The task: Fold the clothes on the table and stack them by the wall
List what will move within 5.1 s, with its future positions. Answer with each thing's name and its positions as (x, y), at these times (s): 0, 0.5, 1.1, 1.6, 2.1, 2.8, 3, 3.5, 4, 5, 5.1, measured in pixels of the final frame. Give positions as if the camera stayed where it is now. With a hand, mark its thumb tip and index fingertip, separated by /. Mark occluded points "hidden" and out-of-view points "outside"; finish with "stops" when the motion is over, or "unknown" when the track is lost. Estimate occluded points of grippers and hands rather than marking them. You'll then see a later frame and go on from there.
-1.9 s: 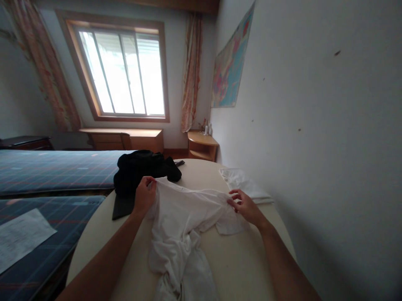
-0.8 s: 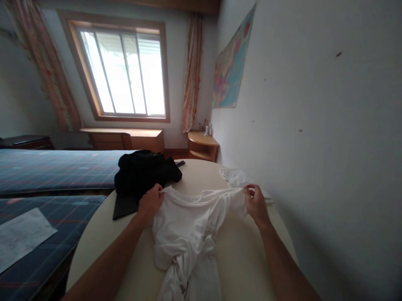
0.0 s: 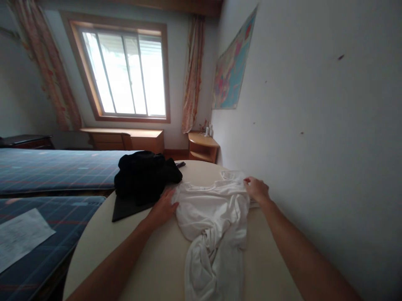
white short-sleeved T-shirt: (214, 234) (214, 231) (214, 232) (214, 233) (213, 232) (214, 228) (214, 227) (215, 230) (215, 230) (212, 225) (212, 224)
left hand: (176, 202)/(176, 190) (175, 204)/(184, 195) (178, 202)/(180, 195) (176, 198)/(178, 195) (169, 186)/(169, 194) (164, 187)/(161, 189) (161, 182)/(161, 188) (170, 201)/(171, 200) (170, 199)/(170, 200) (159, 172)/(159, 172) (159, 170)/(159, 169)
right hand: (246, 182)/(245, 182) (206, 190)/(203, 187) (197, 188)/(194, 188) (204, 187)/(202, 185) (200, 187)/(200, 185) (204, 170)/(204, 173) (205, 168)/(202, 169) (204, 173)/(203, 173) (206, 173)/(206, 173) (200, 165)/(200, 157) (199, 169)/(198, 158)

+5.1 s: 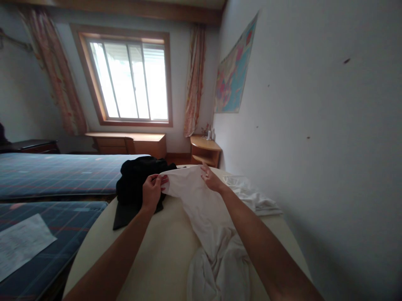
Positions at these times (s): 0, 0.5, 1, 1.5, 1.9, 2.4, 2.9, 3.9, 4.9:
white short-sleeved T-shirt: (215, 234) (214, 242) (212, 239) (209, 225) (217, 220) (215, 214) (213, 208) (208, 205) (210, 212)
left hand: (160, 176)/(160, 176) (188, 223)/(191, 222) (175, 218)/(180, 217) (179, 218)/(177, 208) (179, 218)/(179, 215) (180, 220)/(184, 209) (178, 216)/(179, 217) (176, 208)/(176, 210) (195, 233)/(199, 229)
right hand: (201, 175)/(200, 164) (229, 210)/(229, 210) (246, 224)/(248, 228) (236, 222)/(241, 204) (252, 216)/(254, 208) (208, 251)/(206, 243) (237, 220)/(233, 216) (222, 220)/(219, 218) (225, 240)/(220, 239)

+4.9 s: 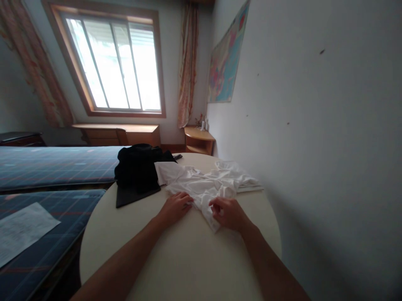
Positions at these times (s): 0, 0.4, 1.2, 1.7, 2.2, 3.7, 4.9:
white short-sleeved T-shirt: (202, 188) (203, 188) (204, 189) (198, 187) (197, 202) (196, 198) (195, 199)
left hand: (190, 206)/(194, 203) (180, 201)/(182, 200) (179, 191)/(180, 192) (166, 186)/(169, 184) (165, 188)/(166, 185) (201, 223)/(200, 214) (218, 242)/(219, 242)
right hand: (215, 208)/(211, 207) (209, 222)/(211, 219) (232, 192)/(231, 188) (215, 203)/(216, 199) (164, 275)/(157, 263) (216, 207)/(220, 214) (223, 202)/(220, 200)

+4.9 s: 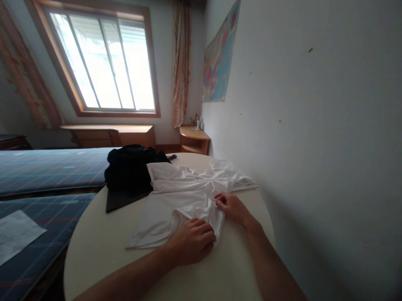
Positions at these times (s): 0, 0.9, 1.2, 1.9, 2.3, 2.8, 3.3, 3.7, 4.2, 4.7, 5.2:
white short-sleeved T-shirt: (188, 201) (188, 197) (188, 197) (193, 195) (193, 196) (193, 201) (192, 200) (193, 201) (193, 204) (191, 222) (192, 224)
left hand: (212, 244)/(213, 243) (202, 213)/(202, 216) (202, 219)/(200, 211) (187, 224)/(189, 215) (187, 219)/(186, 215) (187, 236)/(190, 230) (186, 229)/(189, 229) (185, 244)/(189, 243) (179, 237)/(180, 239) (162, 278)/(167, 278) (167, 276)/(181, 241)
right hand: (217, 202)/(214, 200) (204, 216)/(203, 210) (205, 208)/(207, 209) (236, 182)/(231, 180) (241, 180)/(235, 177) (251, 185)/(241, 188) (202, 226)/(203, 221) (208, 234)/(204, 235) (225, 224)/(222, 224) (232, 290)/(225, 288) (246, 285)/(236, 276)

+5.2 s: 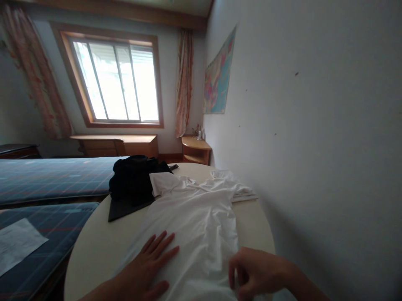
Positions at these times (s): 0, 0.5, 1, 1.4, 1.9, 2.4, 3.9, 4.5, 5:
white short-sleeved T-shirt: (192, 234) (196, 232) (196, 233) (190, 236) (189, 238) (187, 241) (187, 245) (190, 246) (188, 238)
left hand: (165, 289)/(180, 252) (175, 250)/(181, 225) (177, 231)/(179, 213) (166, 218)/(163, 210) (159, 199)/(160, 200) (140, 200)/(142, 198) (166, 234)/(166, 211) (166, 198)/(170, 196) (168, 191)/(170, 190)
right hand: (244, 300)/(235, 291) (224, 259)/(220, 221) (213, 236)/(212, 216) (210, 249)/(207, 225) (207, 237)/(206, 215) (210, 234)/(210, 216) (201, 245)/(201, 220) (205, 193)/(204, 193) (209, 186)/(208, 185)

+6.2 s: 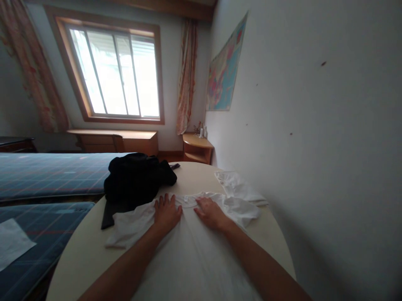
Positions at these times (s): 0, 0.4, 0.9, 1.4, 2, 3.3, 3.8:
white short-sleeved T-shirt: (192, 251) (200, 250) (201, 252) stops
left hand: (178, 207)/(173, 196) (179, 207)/(174, 197) (179, 207)/(174, 197) (179, 207)/(174, 197) (179, 207)/(174, 197) (180, 206)/(174, 197) (181, 207)/(182, 196)
right hand: (196, 206)/(196, 200) (233, 200)/(236, 198) (231, 206)/(231, 201) (223, 207)/(221, 208) (229, 209)/(232, 209) (247, 195)/(251, 191) (252, 196)/(250, 188)

